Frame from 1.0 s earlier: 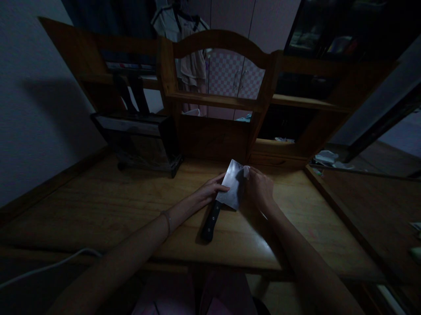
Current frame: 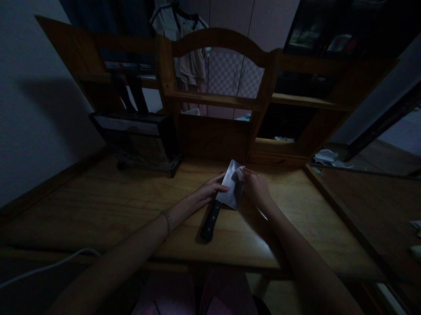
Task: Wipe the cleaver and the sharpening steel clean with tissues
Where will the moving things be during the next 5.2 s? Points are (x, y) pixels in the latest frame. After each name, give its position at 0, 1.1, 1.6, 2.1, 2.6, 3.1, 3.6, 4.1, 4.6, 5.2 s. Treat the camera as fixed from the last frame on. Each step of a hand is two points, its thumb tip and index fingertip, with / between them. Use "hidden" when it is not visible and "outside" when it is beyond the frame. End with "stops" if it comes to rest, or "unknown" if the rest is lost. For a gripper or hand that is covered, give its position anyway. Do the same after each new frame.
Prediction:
white tissue: (240, 173) (233, 171) (234, 176) (240, 175) (249, 172) (236, 172) (239, 175) (244, 176) (247, 170) (237, 175)
right hand: (244, 179)/(238, 172) (241, 179)/(231, 167) (241, 181)/(231, 172) (244, 178)/(240, 176) (252, 176)/(251, 178) (242, 179)/(235, 168) (244, 180)/(238, 173) (250, 180)/(248, 181) (252, 174)/(248, 168) (244, 181)/(236, 172)

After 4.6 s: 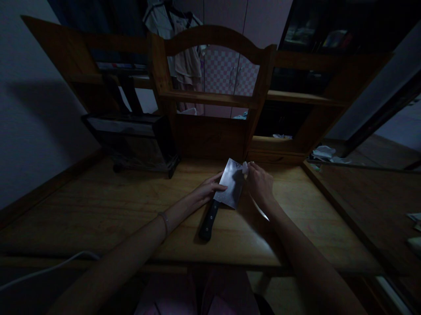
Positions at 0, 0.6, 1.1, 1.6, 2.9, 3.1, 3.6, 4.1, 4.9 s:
white tissue: (245, 169) (235, 174) (240, 174) (240, 168) (225, 187) (224, 191) (223, 195) (220, 199) (223, 200)
left hand: (228, 190)/(232, 172) (228, 190)/(232, 172) (228, 190)/(232, 173) (227, 189)/(231, 172) (220, 182)/(229, 171) stops
right hand: (249, 173)/(246, 166) (241, 180)/(234, 171) (244, 178)/(240, 177) (246, 174)/(239, 165) (233, 188)/(220, 182) (232, 190)/(217, 186) (235, 194)/(219, 192) (231, 197)/(214, 194) (232, 198)/(222, 201)

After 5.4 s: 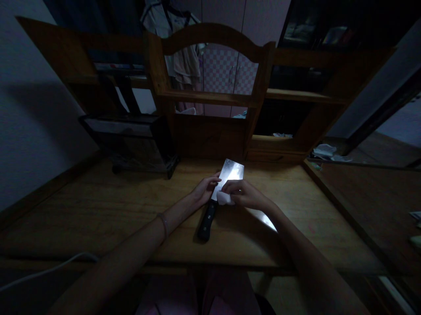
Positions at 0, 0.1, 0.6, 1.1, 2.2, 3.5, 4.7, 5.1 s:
white tissue: (224, 199) (224, 199) (224, 200) (224, 200) (230, 198) (219, 199) (225, 206) (226, 207)
right hand: (233, 198)/(225, 200) (233, 200)/(224, 201) (232, 200)/(228, 205) (234, 200)/(231, 204) (237, 196)/(237, 199) (230, 200)/(216, 202) (231, 202)/(225, 207) (231, 202)/(226, 207)

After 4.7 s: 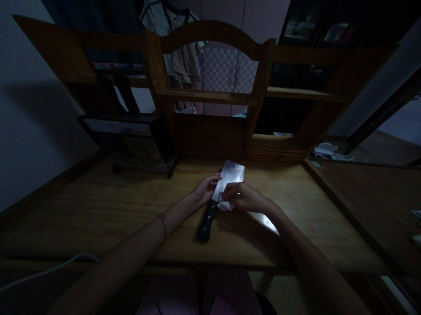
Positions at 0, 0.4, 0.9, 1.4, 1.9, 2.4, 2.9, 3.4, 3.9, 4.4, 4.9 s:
white tissue: (225, 206) (226, 207) (227, 207) (228, 207) (228, 207) (229, 207) (230, 207) (231, 206) (232, 207) (236, 208) (243, 180)
right hand: (231, 202)/(226, 207) (232, 202)/(226, 207) (233, 201)/(226, 205) (234, 201)/(227, 203) (234, 200)/(229, 203) (235, 200)/(230, 204) (237, 201)/(230, 205) (238, 201)/(233, 206) (239, 201)/(235, 207) (243, 202)/(241, 208) (243, 177)/(239, 179)

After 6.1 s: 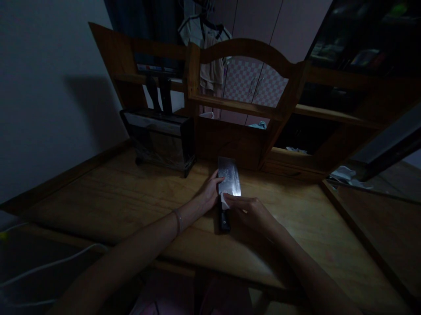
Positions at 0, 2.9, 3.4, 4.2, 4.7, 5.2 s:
white tissue: (224, 201) (246, 198) (231, 201) (240, 188) (241, 191) (219, 208)
right hand: (236, 207)/(223, 200) (248, 204)/(241, 194) (246, 188)/(233, 194) (247, 193)/(246, 188) (246, 190)/(243, 188) (233, 223)/(212, 206)

